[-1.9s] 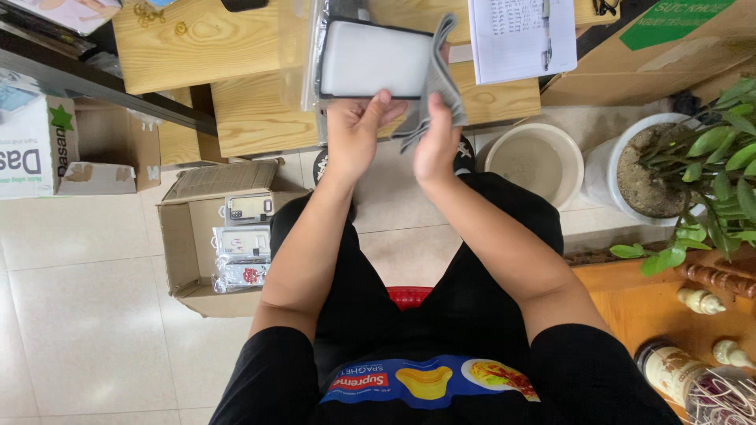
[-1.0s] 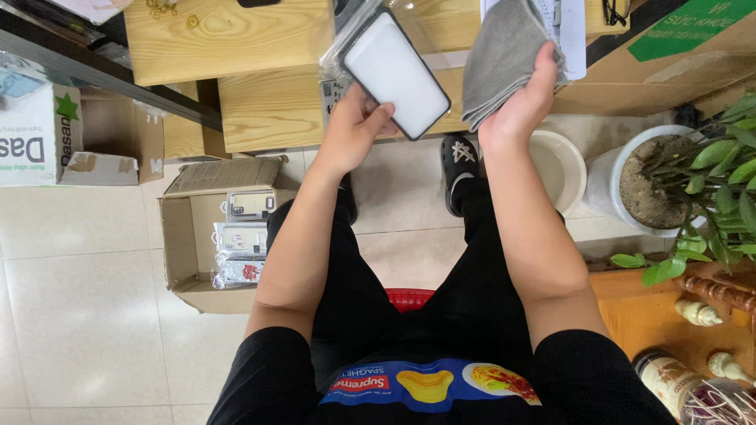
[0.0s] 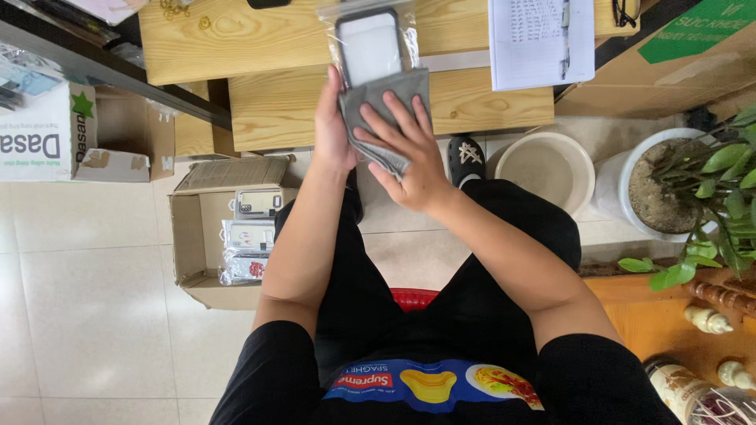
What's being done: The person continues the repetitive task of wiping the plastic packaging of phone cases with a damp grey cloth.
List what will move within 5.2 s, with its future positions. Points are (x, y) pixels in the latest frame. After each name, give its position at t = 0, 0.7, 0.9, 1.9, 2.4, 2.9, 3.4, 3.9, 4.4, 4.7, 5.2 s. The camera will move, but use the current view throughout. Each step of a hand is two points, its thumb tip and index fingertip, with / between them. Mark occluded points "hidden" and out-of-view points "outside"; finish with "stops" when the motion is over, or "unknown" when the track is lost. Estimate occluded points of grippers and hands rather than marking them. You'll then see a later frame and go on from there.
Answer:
grey cloth: (385, 118) (457, 132) (439, 145) (461, 131) (492, 87) (437, 55) (388, 111) (374, 134) (419, 61) (404, 101) (407, 144)
bagged black-rimmed phone case with white insert: (373, 65) (369, 80) (376, 76) (404, 59) (375, 60) (412, 113) (373, 55) (332, 60) (405, 99) (383, 52) (308, 48)
left hand: (333, 73)/(379, 64) (336, 64)/(340, 46) (341, 61)/(350, 52) (384, 117)/(376, 63) (380, 100)/(354, 38) (414, 142)/(431, 80) (343, 78)/(351, 43) (293, 57)/(335, 32) (383, 86)/(408, 60) (346, 73)/(381, 58) (277, 58)/(270, 22)
right hand: (371, 165)/(355, 136) (452, 85)/(434, 103) (413, 117)/(436, 134) (443, 101)/(446, 101) (528, 49)/(531, 54) (412, 103)/(405, 42) (368, 162)/(351, 129) (382, 166)/(357, 150) (423, 113)/(401, 59) (384, 153)/(361, 123) (436, 117)/(415, 119)

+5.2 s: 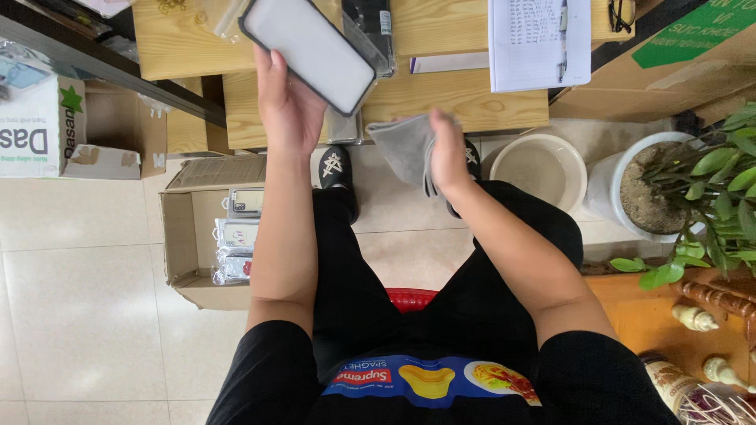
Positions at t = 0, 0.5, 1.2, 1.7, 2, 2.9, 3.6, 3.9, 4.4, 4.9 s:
grey cloth: (405, 146) (443, 99) (392, 120) (419, 93) (442, 88) (463, 98) (410, 92) (427, 119) (477, 84) (467, 87)
bagged black-rimmed phone case with white insert: (308, 50) (417, 81) (351, 83) (386, 124) (393, 119) (396, 101) (345, 67) (311, 57) (364, 32) hidden
left hand: (277, 59)/(270, 22) (419, 112)/(409, 66) (340, 77)/(319, 52) (384, 113)/(408, 88) (346, 90)/(412, 90) (381, 93)/(389, 86) (323, 67)/(332, 45) (306, 69)/(307, 45) (354, 27)/outside unknown
right hand: (435, 119)/(413, 121) (459, 91)/(442, 63) (402, 144)/(376, 119) (394, 133)/(394, 93) (475, 90)/(455, 56) (446, 87)/(453, 102) (406, 111)/(401, 81) (446, 99)/(443, 106) (506, 66)/(502, 57) (498, 66)/(494, 58)

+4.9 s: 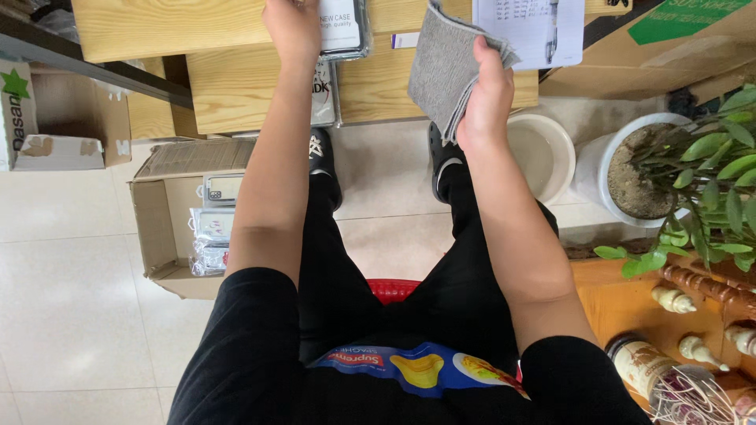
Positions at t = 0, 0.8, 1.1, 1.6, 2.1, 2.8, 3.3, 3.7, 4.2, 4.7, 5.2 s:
grey cloth: (449, 71) (402, 60) (395, 58) (394, 91) (459, 72) (444, 73) (495, 51) (458, 75) (396, 51) (346, 111) (424, 71)
bagged grey HDK phone case: (323, 91) (323, 91) (323, 91) (323, 91) (323, 91) (306, 74) (452, 143) (405, 125) (351, 154) (221, 101) (262, 97)
right hand: (482, 49)/(479, 38) (431, 53)/(440, 62) (439, 50)/(457, 72) (434, 78)/(420, 61) (505, 31)/(481, 29) (487, 31)/(468, 32) (542, 13)/(513, 10) (450, 52)/(443, 49) (382, 101)/(380, 27) (335, 168)/(317, 131) (442, 95)/(427, 59)

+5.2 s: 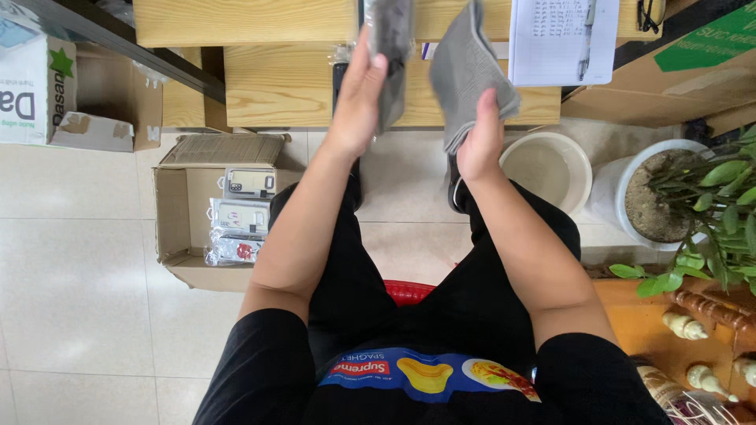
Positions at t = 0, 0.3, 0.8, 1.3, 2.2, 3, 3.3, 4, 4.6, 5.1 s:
grey cloth: (469, 77) (452, 56) (390, 111) (408, 133) (453, 108) (505, 72) (479, 71) (422, 121) (475, 84) (439, 108)
bagged grey HDK phone case: (391, 59) (428, 152) (382, 50) (330, 41) (391, 46) (405, 64) (428, 76) (365, 50) (433, 88) (367, 55)
left hand: (382, 65)/(371, 31) (422, 104)/(453, 78) (344, 54)/(371, 33) (271, 28)/outside (408, 74)/(397, 111) (418, 94)/(421, 88) (423, 117)/(426, 104) (370, 64)/(354, 24) (436, 111)/(438, 66) (373, 62)/(357, 17)
right hand: (485, 99)/(472, 66) (428, 112)/(432, 53) (379, 165)/(360, 125) (422, 129)/(397, 116) (464, 106)/(462, 79) (540, 64)/(536, 67) (493, 83)/(489, 53) (434, 99)/(420, 108) (463, 85)/(452, 59) (448, 100)/(437, 92)

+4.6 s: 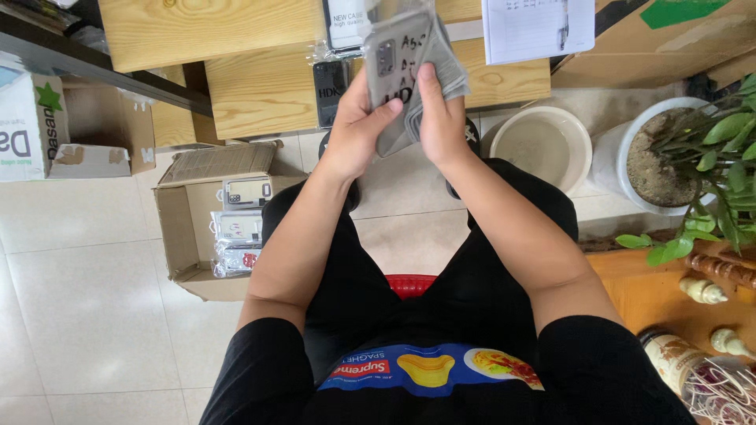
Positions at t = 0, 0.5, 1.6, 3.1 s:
grey cloth: (442, 71) (413, 99) (384, 133) (433, 70)
bagged grey HDK phone case: (397, 80) (330, 54) (279, 45) (348, 58)
left hand: (402, 104)/(399, 57) (336, 61)/(314, 17) (253, 44)/(248, 4) (352, 65)/(344, 34)
right hand: (429, 73)/(416, 48) (419, 89)/(409, 83) (399, 123)/(404, 144) (454, 80)/(439, 53)

